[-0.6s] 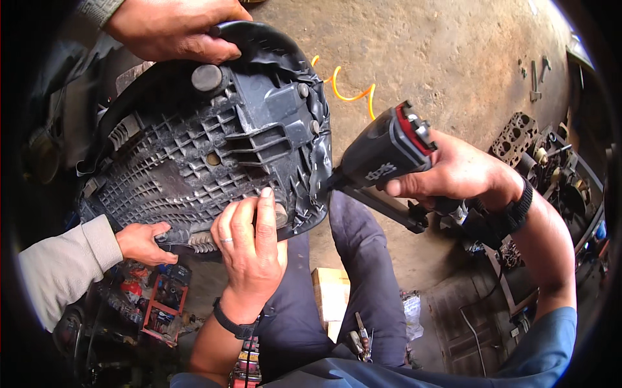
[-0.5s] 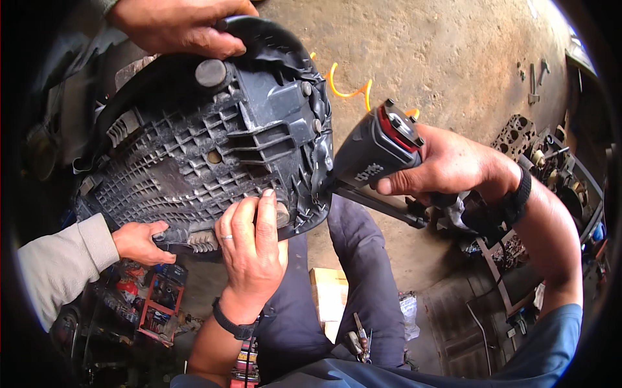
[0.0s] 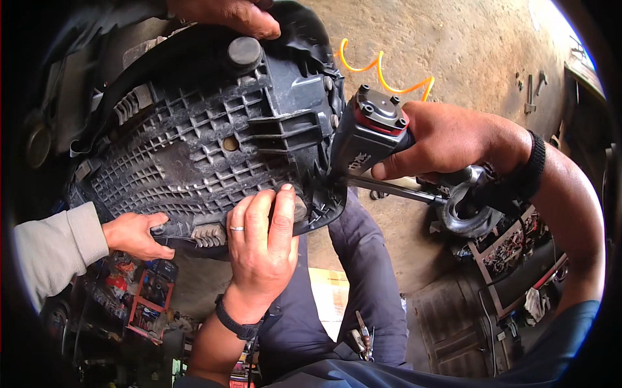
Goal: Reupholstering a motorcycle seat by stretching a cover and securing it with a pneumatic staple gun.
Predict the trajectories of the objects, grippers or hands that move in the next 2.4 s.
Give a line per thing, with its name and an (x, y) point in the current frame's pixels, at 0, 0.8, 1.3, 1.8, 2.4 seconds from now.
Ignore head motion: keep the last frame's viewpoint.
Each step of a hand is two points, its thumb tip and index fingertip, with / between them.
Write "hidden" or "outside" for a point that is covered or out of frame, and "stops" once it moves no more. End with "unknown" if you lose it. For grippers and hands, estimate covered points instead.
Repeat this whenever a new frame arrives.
pneumatic staple gun: (370, 145) (389, 157) (361, 153) (403, 151) (360, 171)
left hand: (278, 222)/(285, 186) (288, 213)/(290, 185) (293, 209)/(295, 186) (287, 220)/(287, 185) (288, 222)/(283, 190)
right hand: (375, 175)/(387, 173) (385, 198)/(397, 196) (360, 188)/(390, 197) (392, 192)/(399, 189) (354, 205)/(397, 209)

